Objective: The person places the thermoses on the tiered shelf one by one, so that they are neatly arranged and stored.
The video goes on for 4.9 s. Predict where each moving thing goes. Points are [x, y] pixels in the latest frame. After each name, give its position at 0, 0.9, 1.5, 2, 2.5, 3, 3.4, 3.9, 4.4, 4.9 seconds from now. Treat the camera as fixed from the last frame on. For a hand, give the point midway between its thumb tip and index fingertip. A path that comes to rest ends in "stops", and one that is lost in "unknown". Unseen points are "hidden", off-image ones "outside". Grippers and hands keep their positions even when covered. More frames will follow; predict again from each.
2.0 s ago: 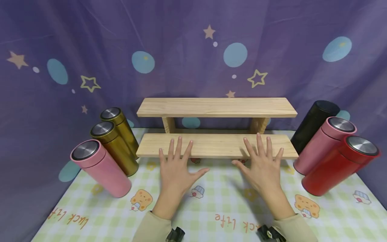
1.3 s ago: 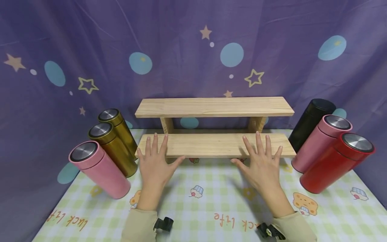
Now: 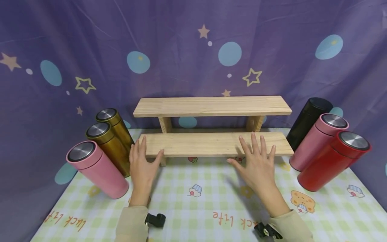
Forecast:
right hand: [229, 148] [227, 149] [241, 151] [280, 166] [321, 177] [340, 176] [335, 169] [326, 164] [324, 164] [320, 163]

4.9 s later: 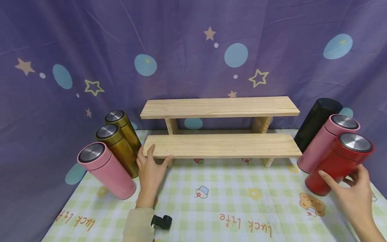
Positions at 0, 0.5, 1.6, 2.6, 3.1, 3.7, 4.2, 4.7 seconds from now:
red thermos: [338, 164] [333, 155] [303, 125] [287, 96] [278, 85] [267, 74] [266, 69] [265, 69]
right hand: [329, 165] [324, 158] [295, 128] [281, 97] [272, 87] [262, 75] [262, 69] [261, 68]

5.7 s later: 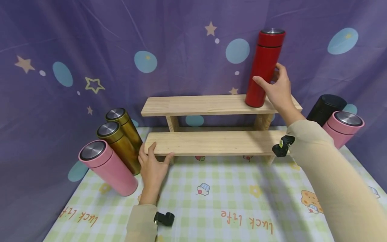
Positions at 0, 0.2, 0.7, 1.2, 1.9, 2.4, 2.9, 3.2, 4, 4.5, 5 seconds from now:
pink thermos: [339, 132] [339, 132] [339, 132] [339, 132] [339, 132] [339, 132] [339, 132] [339, 132] [339, 132] [339, 132] [330, 142]
right hand: [260, 69] [259, 70] [272, 76] [287, 100] [302, 135] [314, 153] [331, 159] [339, 158] [336, 149] [330, 147] [326, 144]

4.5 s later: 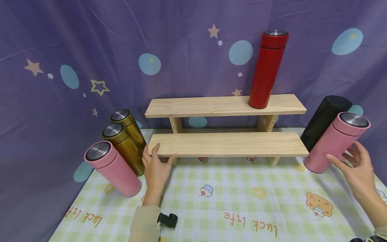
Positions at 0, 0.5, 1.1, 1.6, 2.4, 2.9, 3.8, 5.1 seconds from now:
pink thermos: [336, 143] [335, 142] [335, 142] [338, 144] [347, 143] [349, 141] [338, 135] [306, 124]
right hand: [335, 148] [331, 145] [332, 144] [333, 145] [340, 146] [342, 145] [328, 141] [297, 130]

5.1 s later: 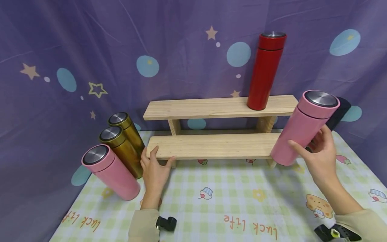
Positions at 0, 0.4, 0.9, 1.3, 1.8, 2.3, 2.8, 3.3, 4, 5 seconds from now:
pink thermos: [304, 128] [293, 125] [278, 123] [266, 121] [257, 116] [249, 109] [242, 99] [234, 88] [226, 77] [219, 72]
right hand: [296, 132] [286, 128] [271, 126] [260, 123] [251, 118] [243, 110] [236, 100] [229, 89] [222, 77] [216, 71]

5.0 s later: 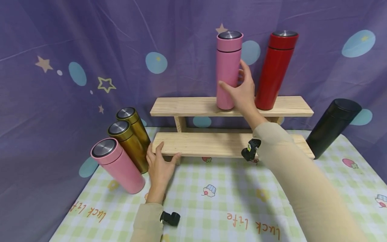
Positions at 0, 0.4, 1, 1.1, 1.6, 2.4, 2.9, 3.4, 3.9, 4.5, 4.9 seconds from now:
right hand: [224, 70] [228, 70] [228, 71] [227, 71] [225, 72] [229, 75] [238, 84] [245, 99] [255, 121] [275, 134] [289, 138]

